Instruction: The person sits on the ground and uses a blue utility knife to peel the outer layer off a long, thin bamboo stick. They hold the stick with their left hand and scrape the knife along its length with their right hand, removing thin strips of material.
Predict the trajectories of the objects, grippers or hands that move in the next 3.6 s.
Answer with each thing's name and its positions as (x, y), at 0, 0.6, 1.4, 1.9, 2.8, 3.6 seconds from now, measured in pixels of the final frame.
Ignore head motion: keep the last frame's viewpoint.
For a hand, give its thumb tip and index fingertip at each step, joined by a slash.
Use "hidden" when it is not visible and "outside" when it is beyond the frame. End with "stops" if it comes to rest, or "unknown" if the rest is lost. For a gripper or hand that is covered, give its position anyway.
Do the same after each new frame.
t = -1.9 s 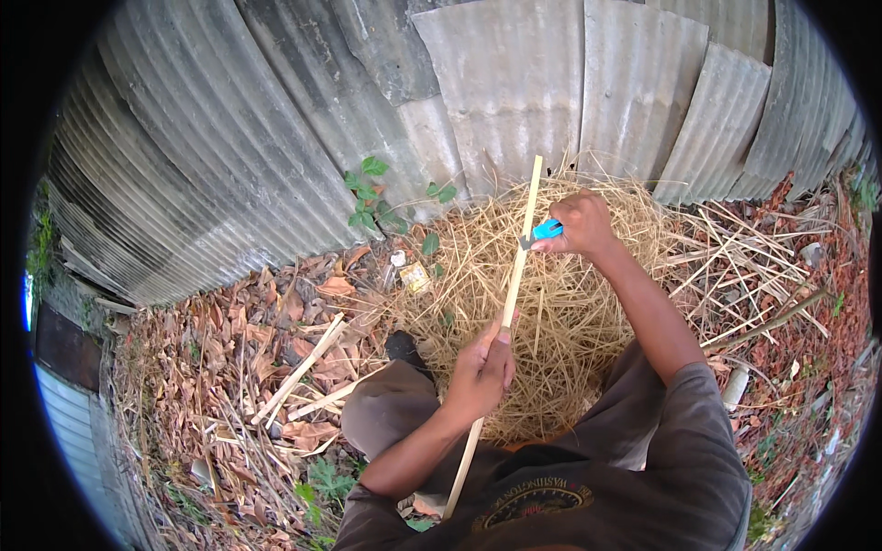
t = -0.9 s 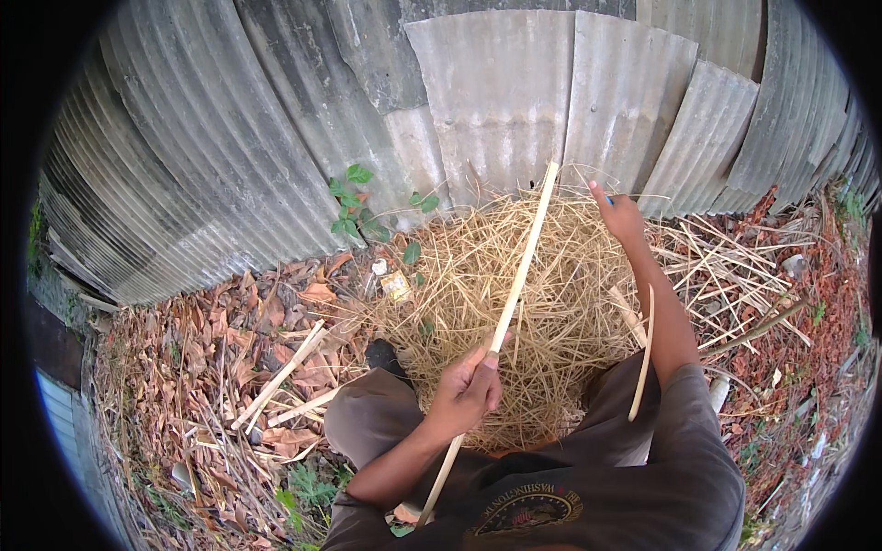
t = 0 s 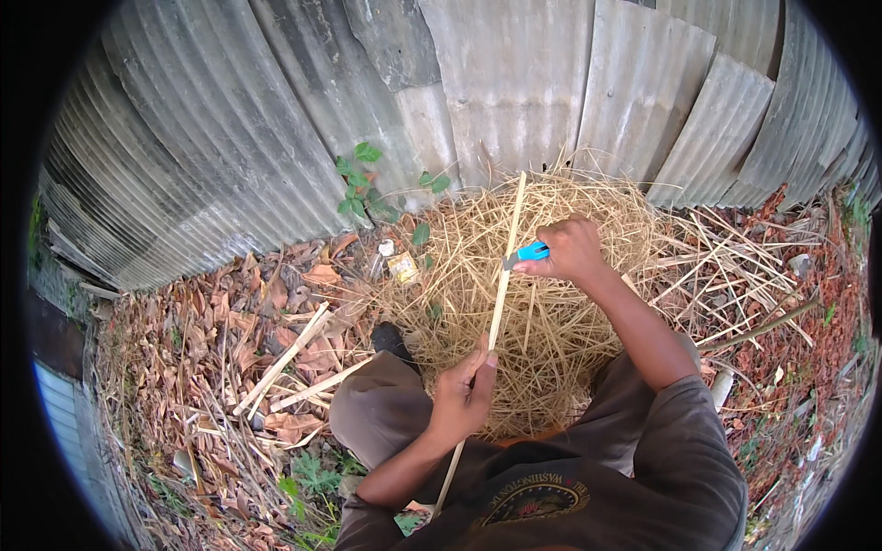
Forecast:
long thin bamboo stick: (493, 333) (498, 340) (499, 333) (497, 332) (496, 386) (523, 385)
blue utility knife: (533, 252) (623, 187) (533, 258) (527, 243) (586, 218) (562, 227)
left hand: (493, 362)/(495, 343) (492, 373)/(501, 362) (499, 355)/(504, 330) (499, 347)/(502, 322) (488, 426)/(497, 400) (524, 429)/(533, 405)
right hand: (514, 270)/(555, 251) (602, 176)/(626, 203) (515, 278)/(553, 258) (512, 265)/(546, 239) (572, 222)/(594, 241) (557, 229)/(587, 226)

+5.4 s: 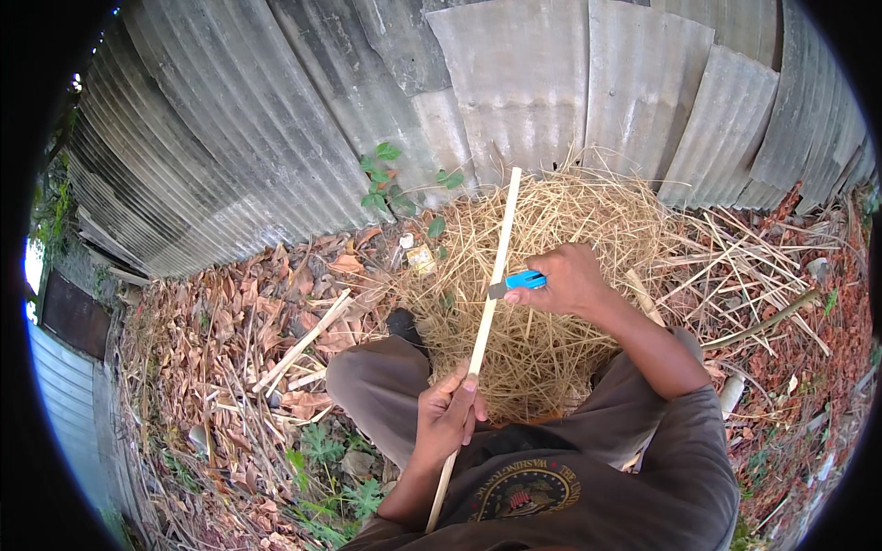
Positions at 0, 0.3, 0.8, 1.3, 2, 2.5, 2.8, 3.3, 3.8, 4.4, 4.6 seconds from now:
long thin bamboo stick: (482, 337) (485, 348) (481, 360) (512, 324) (479, 326) (476, 331) (489, 346) (464, 302) (475, 292) (523, 339) (468, 307)
blue utility knife: (525, 281) (529, 262) (607, 181) (568, 184) (520, 255) (507, 281) (537, 226) (569, 208) (510, 269) (624, 165) (625, 178)
left hand: (468, 381)/(477, 356) (475, 381)/(487, 359) (468, 403)/(474, 375) (487, 393)/(503, 377) (471, 383)/(472, 357) (473, 378)/(472, 361) (482, 398)/(483, 383) (451, 370)/(463, 353) (463, 354)/(486, 342) (482, 402)/(504, 397) (448, 385)/(469, 374)
right hand: (504, 304)/(546, 287) (513, 278)/(551, 255) (584, 167)/(604, 203) (544, 180)/(545, 201) (497, 274)/(543, 264) (492, 294)/(536, 270) (523, 241)/(560, 227) (543, 208)/(579, 232) (493, 285)/(536, 267) (599, 182)/(629, 193) (605, 164)/(625, 197)

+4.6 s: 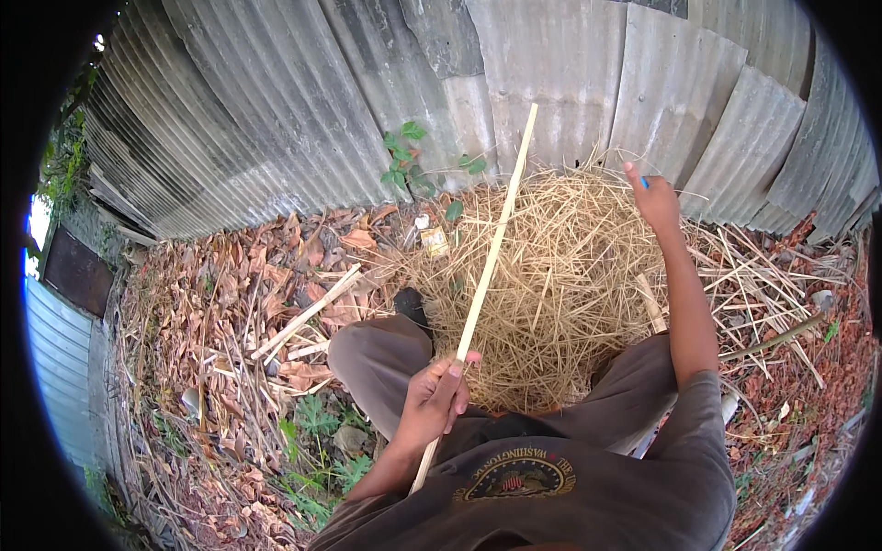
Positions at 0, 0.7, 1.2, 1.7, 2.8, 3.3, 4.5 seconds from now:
long thin bamboo stick: (481, 292) (515, 289) (541, 358) (500, 285) (473, 296) (488, 297) (472, 295)
blue utility knife: (644, 182) (560, 222) (690, 172) (543, 241) (618, 189) (516, 284) (574, 221)
left hand: (454, 369)/(476, 360) (488, 355)/(511, 357) (477, 403)/(498, 409) (467, 361)/(492, 366) (454, 360)/(475, 355) (478, 345)/(500, 340) (452, 372)/(474, 365)
right hand: (626, 166)/(642, 201) (538, 237)/(578, 226) (662, 142)/(672, 172) (529, 252)/(561, 246) (597, 174)/(616, 210) (498, 304)/(541, 284) (555, 226)/(586, 239)

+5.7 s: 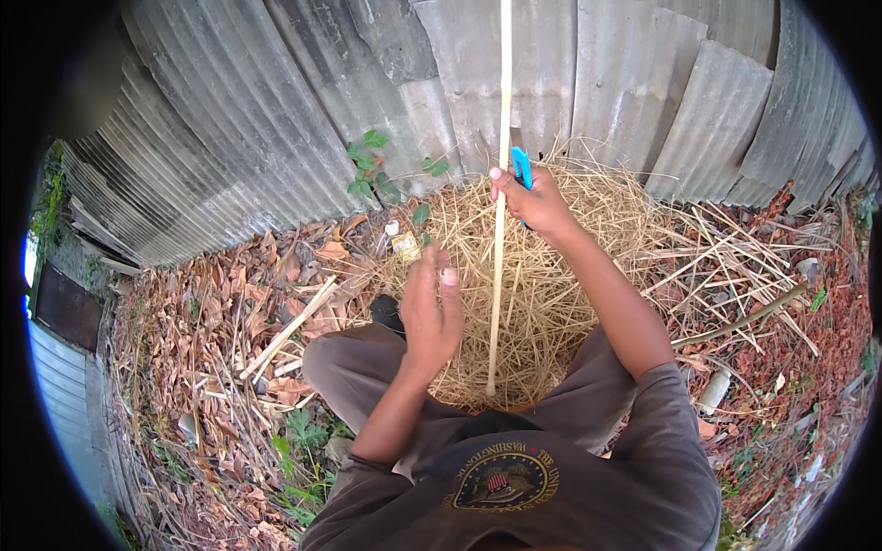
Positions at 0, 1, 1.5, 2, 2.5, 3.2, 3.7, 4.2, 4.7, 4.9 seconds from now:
long thin bamboo stick: (502, 193) (383, 126) (444, 262) (449, 283) (482, 334) (443, 282) (452, 269) (443, 282) (475, 338) (477, 349)
blue utility knife: (522, 168) (548, 183) (474, 271) (485, 245) (583, 163) (569, 178) (488, 248) (474, 277) (575, 164) (583, 182)
left hand: (444, 274)/(435, 243) (282, 202)/(264, 210) (427, 319)/(442, 339) (434, 346)/(440, 368) (427, 437)/(431, 451) (426, 371)/(430, 376) (439, 351)/(439, 335) (434, 350)/(432, 337) (437, 430)/(437, 425) (431, 447)/(430, 440)
right hand: (489, 174)/(496, 200) (509, 177)/(520, 195) (450, 298)/(497, 274) (464, 271)/(512, 248) (558, 171)/(590, 175) (542, 171)/(574, 200) (464, 272)/(513, 258) (458, 301)/(502, 266) (549, 169)/(585, 181) (567, 190)/(599, 185)

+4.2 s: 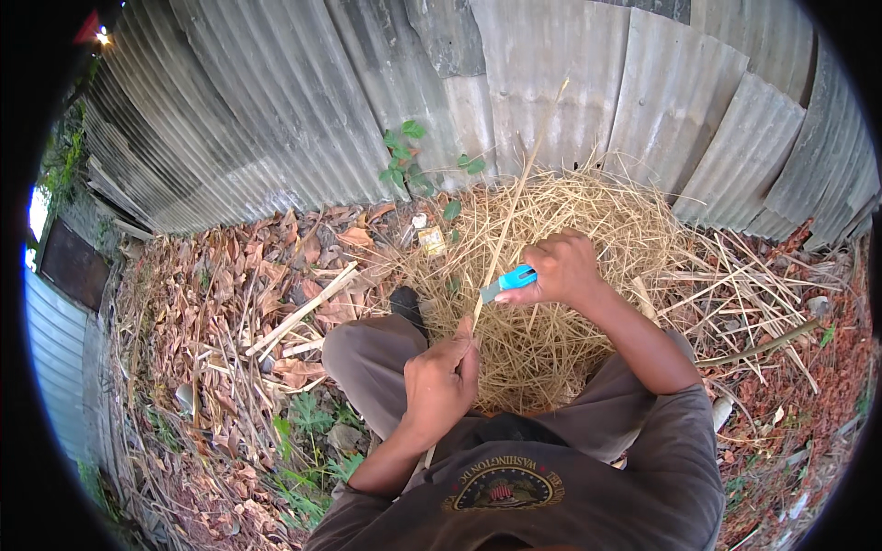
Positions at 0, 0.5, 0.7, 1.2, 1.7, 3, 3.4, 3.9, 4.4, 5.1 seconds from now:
long thin bamboo stick: (488, 280) (510, 340) (509, 351) (502, 348) (488, 331) (497, 332) (522, 336) (495, 336) (479, 335) (501, 346)
blue utility knife: (517, 278) (619, 179) (623, 198) (621, 215) (574, 215) (585, 183) (634, 173) (632, 172) (585, 194) (600, 220)
left hand: (471, 347)/(469, 334) (462, 429)/(462, 423) (452, 445)/(452, 438) (427, 447)/(428, 440) (435, 431)/(427, 439) (442, 429)/(443, 424) (455, 443)/(457, 428) (448, 429)/(452, 437) (431, 429)/(433, 411) (434, 443)/(431, 443)
right hand: (499, 301)/(544, 271) (594, 181)/(625, 196) (607, 203)/(637, 202) (607, 222)/(632, 217) (558, 218)/(591, 231) (569, 178)/(574, 186) (612, 171)/(615, 181) (612, 165)/(622, 192) (571, 194)/(602, 209) (589, 231)/(614, 215)

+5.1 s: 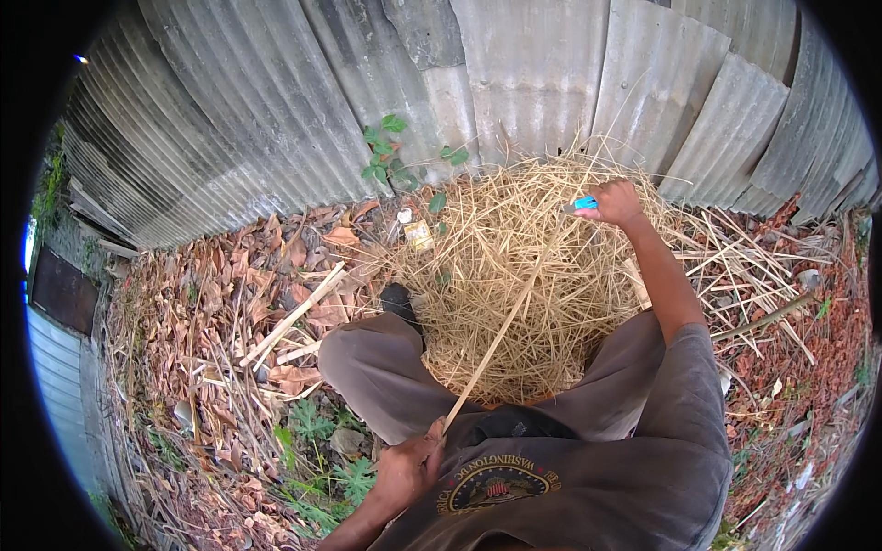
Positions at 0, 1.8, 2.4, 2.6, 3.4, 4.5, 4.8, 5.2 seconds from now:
long thin bamboo stick: (498, 339) (509, 339) (504, 366) (467, 304) (484, 262) (513, 313) (529, 344) (480, 306)
blue utility knife: (586, 204) (592, 202) (638, 197) (651, 196) (502, 288) (565, 180) (614, 161) (604, 190)
left hand: (440, 443)/(437, 444) (455, 444)/(446, 454) (403, 479)/(404, 484) (422, 416)/(432, 405) (473, 336)/(484, 318) (485, 401)/(495, 381) (469, 449)/(482, 432) (448, 400)/(466, 387)
right hand: (575, 216)/(598, 198) (578, 205)/(600, 203) (648, 189)/(656, 212) (639, 185)/(655, 205) (485, 309)/(527, 281) (542, 191)/(577, 193) (596, 155)/(619, 178) (582, 183)/(605, 211)

